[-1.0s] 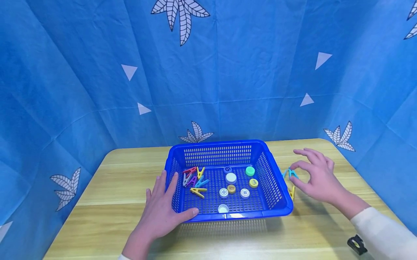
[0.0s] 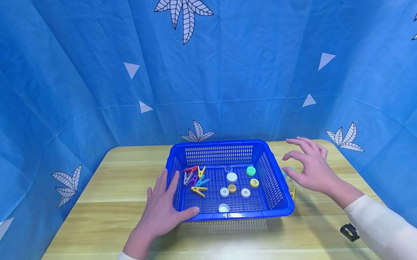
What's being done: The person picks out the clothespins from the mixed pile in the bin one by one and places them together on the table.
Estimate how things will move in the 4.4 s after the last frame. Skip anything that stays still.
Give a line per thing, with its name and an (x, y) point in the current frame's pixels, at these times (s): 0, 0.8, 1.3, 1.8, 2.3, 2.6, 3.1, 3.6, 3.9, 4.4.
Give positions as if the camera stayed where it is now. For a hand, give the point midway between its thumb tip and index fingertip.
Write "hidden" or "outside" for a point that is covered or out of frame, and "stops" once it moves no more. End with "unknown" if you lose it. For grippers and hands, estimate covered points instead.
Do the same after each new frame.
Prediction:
right hand: (284, 165) (276, 158) (269, 156) (261, 156) (254, 156) (248, 156) unknown

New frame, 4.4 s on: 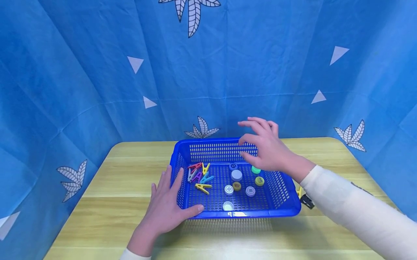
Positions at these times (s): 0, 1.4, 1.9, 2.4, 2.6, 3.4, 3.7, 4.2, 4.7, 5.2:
right hand: (241, 149) (228, 150) (224, 152) (220, 155) (219, 157) (217, 160) (216, 161) (215, 162) (213, 164) (213, 167)

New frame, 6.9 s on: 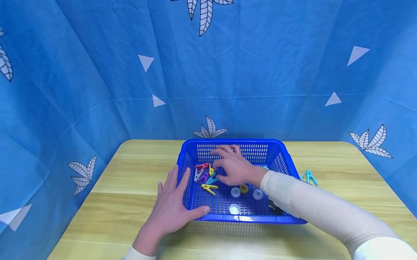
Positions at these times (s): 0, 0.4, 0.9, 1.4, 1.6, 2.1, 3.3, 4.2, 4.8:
light blue clothespin: (212, 179) (212, 179) (212, 179) (212, 179) (212, 179) (212, 180) (211, 176) (211, 172) (216, 170)

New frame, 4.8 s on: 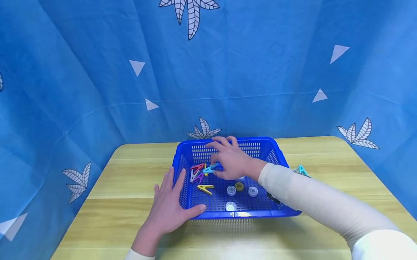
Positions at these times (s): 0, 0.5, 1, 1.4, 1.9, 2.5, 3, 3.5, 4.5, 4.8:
light blue clothespin: (210, 170) (212, 169) (216, 168) (216, 167) (218, 165) (224, 160) (228, 158) (237, 156) (254, 156) (257, 156)
right hand: (215, 170) (217, 169) (222, 168) (223, 168) (225, 165) (230, 160) (235, 158) (244, 157) (260, 158) (263, 159)

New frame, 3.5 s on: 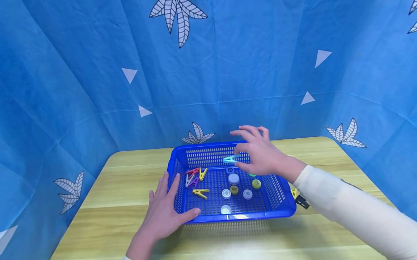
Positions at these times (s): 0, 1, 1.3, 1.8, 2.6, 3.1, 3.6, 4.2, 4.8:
light blue clothespin: (230, 160) (246, 159) (249, 159) (254, 160) (264, 162) (269, 163) (275, 163) (281, 166) (287, 168)
right hand: (236, 160) (252, 161) (255, 161) (261, 162) (271, 164) (275, 165) (281, 166) (286, 169) (292, 171)

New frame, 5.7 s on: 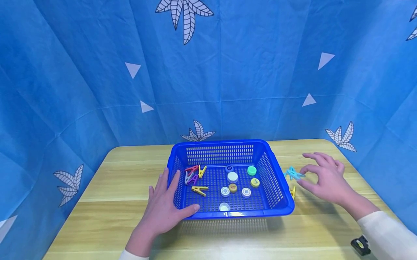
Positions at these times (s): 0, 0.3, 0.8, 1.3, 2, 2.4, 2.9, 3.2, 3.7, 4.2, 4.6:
light blue clothespin: (295, 175) (297, 177) (299, 180) (303, 184) (305, 187) stops
right hand: (299, 179) (301, 181) (303, 184) (307, 188) (309, 190) (310, 191) (308, 191) (308, 186) (309, 179) (304, 173) (301, 167)

